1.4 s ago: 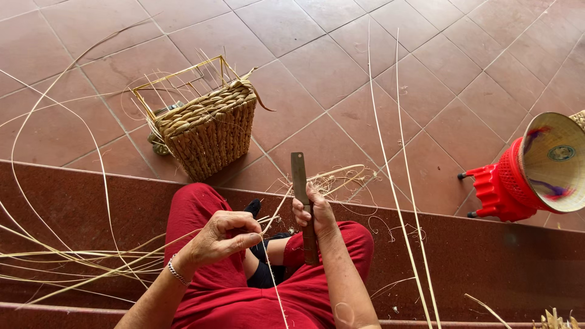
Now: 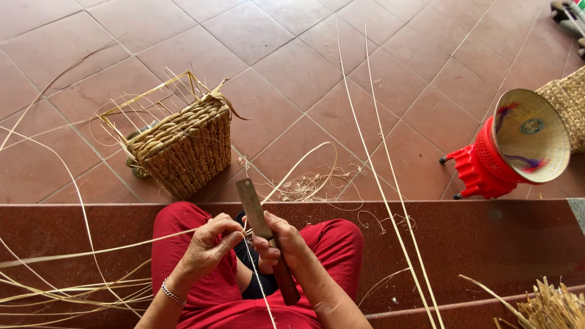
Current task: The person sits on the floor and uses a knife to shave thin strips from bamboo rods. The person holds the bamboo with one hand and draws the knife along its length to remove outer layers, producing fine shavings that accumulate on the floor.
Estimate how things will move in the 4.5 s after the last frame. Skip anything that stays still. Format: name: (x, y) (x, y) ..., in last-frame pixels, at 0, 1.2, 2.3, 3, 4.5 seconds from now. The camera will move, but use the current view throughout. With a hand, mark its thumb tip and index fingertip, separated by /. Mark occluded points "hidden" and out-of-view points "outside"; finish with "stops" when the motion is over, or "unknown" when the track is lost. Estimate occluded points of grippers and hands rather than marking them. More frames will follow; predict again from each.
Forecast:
wooden-handled knife: (264, 236) (272, 232) (270, 237) (268, 242) (278, 230)
thin bamboo strip: (247, 231) (242, 238) (250, 215) (248, 244) (257, 275)
left hand: (241, 236)/(241, 234) (239, 243)/(239, 243) (238, 223)/(240, 223) (236, 251)/(235, 246) (230, 266)/(230, 256)
right hand: (268, 211)/(247, 218) (273, 213)/(261, 216) (276, 212)/(250, 215) (282, 218)/(251, 233) (298, 223)/(259, 230)

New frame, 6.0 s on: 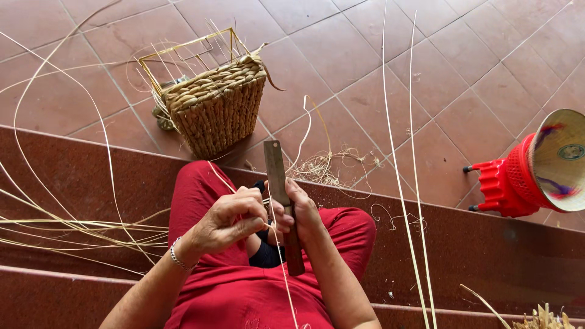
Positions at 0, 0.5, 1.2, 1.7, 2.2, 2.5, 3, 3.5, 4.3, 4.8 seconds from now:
wooden-handled knife: (282, 203) (287, 206) (293, 208) (309, 224) (284, 220) (282, 216) (280, 219) (287, 216) (285, 227) (285, 225)
thin bamboo strip: (273, 227) (276, 226) (280, 228) (268, 206) (268, 208) (270, 205) (268, 212) (268, 208) (272, 212) (271, 214)
left hand: (264, 225)/(259, 227) (270, 231)/(267, 230) (276, 228)/(273, 226) (262, 209)/(260, 204) (261, 208)/(260, 206) (264, 209)/(264, 208) (262, 214)/(263, 218) (261, 211)/(263, 215) (263, 210)/(265, 205) (268, 214)/(269, 210)
right hand: (291, 182)/(272, 186) (295, 183)/(277, 186) (301, 186)/(290, 188) (324, 203)/(288, 195) (299, 197)/(270, 197) (293, 192)/(269, 195) (287, 197)/(270, 201) (297, 197)/(279, 195) (294, 205)/(275, 206) (291, 206)/(277, 207)

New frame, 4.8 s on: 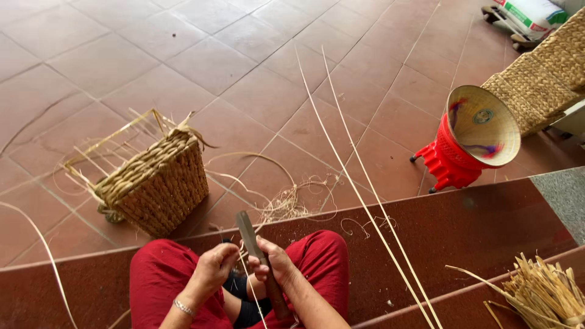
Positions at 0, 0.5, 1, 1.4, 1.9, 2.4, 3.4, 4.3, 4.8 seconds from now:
wooden-handled knife: (259, 260) (256, 259) (260, 256) (259, 257) (261, 252) (255, 259) (250, 259) (266, 257) (273, 264)
thin bamboo strip: (240, 255) (241, 256) (242, 257) (240, 256) (236, 258) (233, 262) (233, 258) (196, 288) (181, 201)
left hand: (237, 257)/(237, 252) (244, 257)/(240, 249) (239, 260)/(239, 256) (242, 258)/(237, 259) (238, 258)/(237, 252) (239, 263)/(239, 261) (238, 262)/(237, 261) (260, 312)/(248, 290) (158, 218)/(155, 218)
right hand: (258, 240)/(245, 246) (257, 237)/(249, 243) (259, 236)/(248, 241) (255, 235)/(247, 241) (259, 226)/(251, 233) (255, 243)/(242, 251) (252, 245)/(246, 248) (265, 236)/(257, 245) (265, 240)/(253, 240)

